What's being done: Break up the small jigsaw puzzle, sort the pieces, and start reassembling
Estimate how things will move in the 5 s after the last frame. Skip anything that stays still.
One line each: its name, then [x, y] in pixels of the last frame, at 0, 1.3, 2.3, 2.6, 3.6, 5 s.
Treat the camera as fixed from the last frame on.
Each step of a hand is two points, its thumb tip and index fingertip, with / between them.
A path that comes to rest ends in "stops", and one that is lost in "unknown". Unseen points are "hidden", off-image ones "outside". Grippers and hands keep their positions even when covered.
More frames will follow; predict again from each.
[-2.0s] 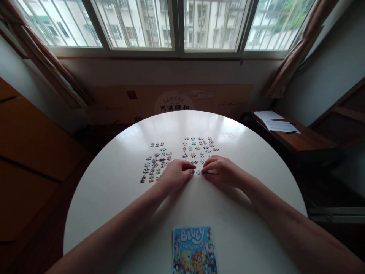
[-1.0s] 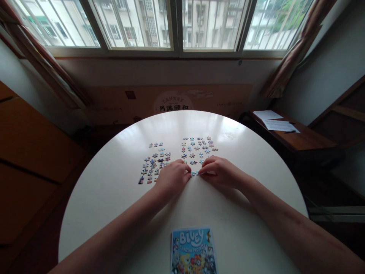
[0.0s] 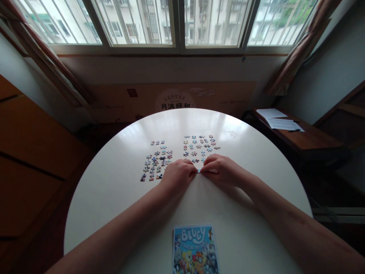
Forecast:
left hand: [194, 173]/[198, 176] [162, 148]/[164, 148] [187, 170]/[192, 171] [189, 172]/[194, 173] [191, 173]/[191, 173] [190, 174]/[192, 178]
right hand: [204, 174]/[200, 175] [209, 164]/[206, 167] [201, 172]/[197, 175] [200, 174]/[195, 175] [200, 174]/[198, 177] [198, 176]/[193, 178]

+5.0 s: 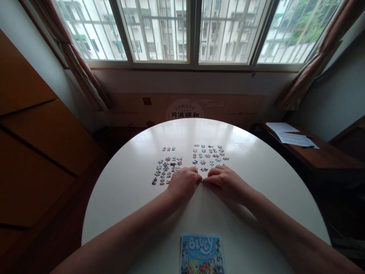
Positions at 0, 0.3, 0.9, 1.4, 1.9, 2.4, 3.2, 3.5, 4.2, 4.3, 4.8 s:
light blue corner puzzle piece: [177, 181] [177, 181] [177, 181] [177, 181] [177, 181] [178, 180] [195, 179] [198, 175] [198, 179] stops
left hand: [199, 181]/[200, 186] [199, 182]/[200, 187] [202, 182]/[200, 187] [152, 144]/[154, 142] [171, 179]/[175, 182] [173, 183]/[181, 181] [191, 179]/[193, 180] [196, 177]/[198, 176] [196, 179]/[199, 180] stops
right hand: [207, 183]/[201, 185] [205, 184]/[200, 184] [207, 183]/[205, 185] [220, 169]/[216, 170] [221, 170]/[216, 170] [221, 171]/[217, 171] [217, 175]/[213, 176] [208, 181]/[204, 182] [205, 183]/[201, 185] stops

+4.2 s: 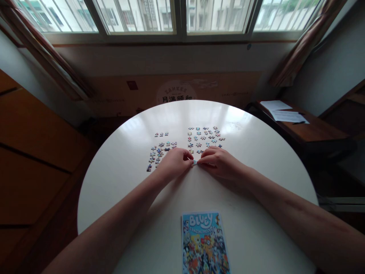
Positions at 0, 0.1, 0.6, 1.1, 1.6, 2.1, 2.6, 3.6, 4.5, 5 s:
left hand: [192, 162]/[194, 163] [191, 162]/[194, 163] [193, 161]/[194, 163] [192, 160]/[193, 162] [193, 161]/[194, 162] [193, 161]/[195, 162] [135, 125]/[136, 127] [132, 133]/[139, 134] [137, 142]/[138, 140] [142, 150]/[147, 152]
right hand: [201, 165]/[197, 167] [201, 165]/[197, 167] [201, 165]/[197, 168] [219, 150]/[214, 151] [219, 161]/[215, 159] [219, 160]/[215, 157] [220, 148]/[218, 150] [224, 145]/[222, 146] stops

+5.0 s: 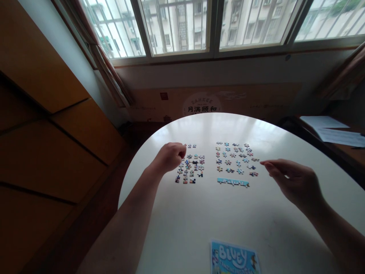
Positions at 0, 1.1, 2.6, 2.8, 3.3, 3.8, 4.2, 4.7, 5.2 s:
left hand: [175, 159]/[180, 161] [168, 171]/[169, 174] [179, 171]/[179, 168] [178, 166]/[178, 166] [173, 143]/[172, 149] [173, 140]/[172, 148] [169, 140]/[167, 133] [158, 137]/[165, 138] [169, 140]/[169, 140]
right hand: [266, 168]/[262, 166] [266, 170]/[263, 167] [268, 163]/[263, 161] [265, 164]/[261, 163] [262, 168]/[259, 168] [266, 164]/[263, 164] [277, 157]/[272, 156] [282, 155]/[282, 144] [282, 155]/[284, 141]

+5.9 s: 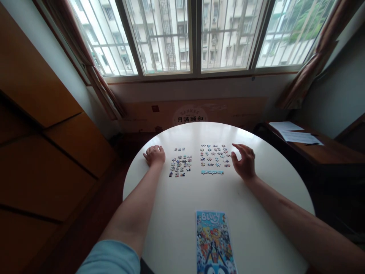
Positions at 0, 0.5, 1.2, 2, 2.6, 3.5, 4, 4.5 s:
left hand: [160, 147]/[160, 148] [159, 149]/[160, 148] [184, 158]/[186, 154] [217, 171]/[216, 169] [223, 171]/[220, 169] [215, 171]/[220, 171] stops
right hand: [234, 153]/[233, 146] [231, 153]/[230, 147] [233, 153]/[228, 150] [228, 167]/[225, 162] [227, 171]/[225, 171] [225, 173]/[222, 175] [225, 173]/[222, 174] [229, 168]/[226, 170]

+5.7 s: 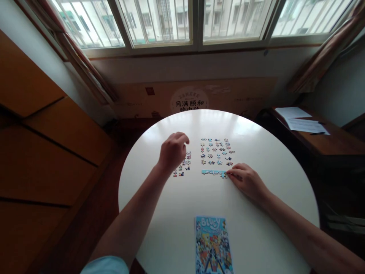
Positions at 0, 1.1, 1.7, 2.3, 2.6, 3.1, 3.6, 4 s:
multicolored edge puzzle piece: hidden hidden [189, 160] [192, 159] [221, 174] [227, 180] stops
left hand: [181, 145]/[189, 146] [178, 157]/[180, 157] [188, 162]/[189, 163] [192, 161]/[191, 161] [220, 176]/[218, 173] [219, 172]/[221, 171] [216, 173]/[225, 177] [219, 175]/[227, 178]
right hand: [230, 175]/[227, 176] [236, 173]/[233, 172] [237, 171]/[234, 171] [239, 171]/[236, 171] [233, 181]/[229, 177] [232, 182]/[228, 182] [230, 180]/[226, 181] [235, 175]/[230, 175]

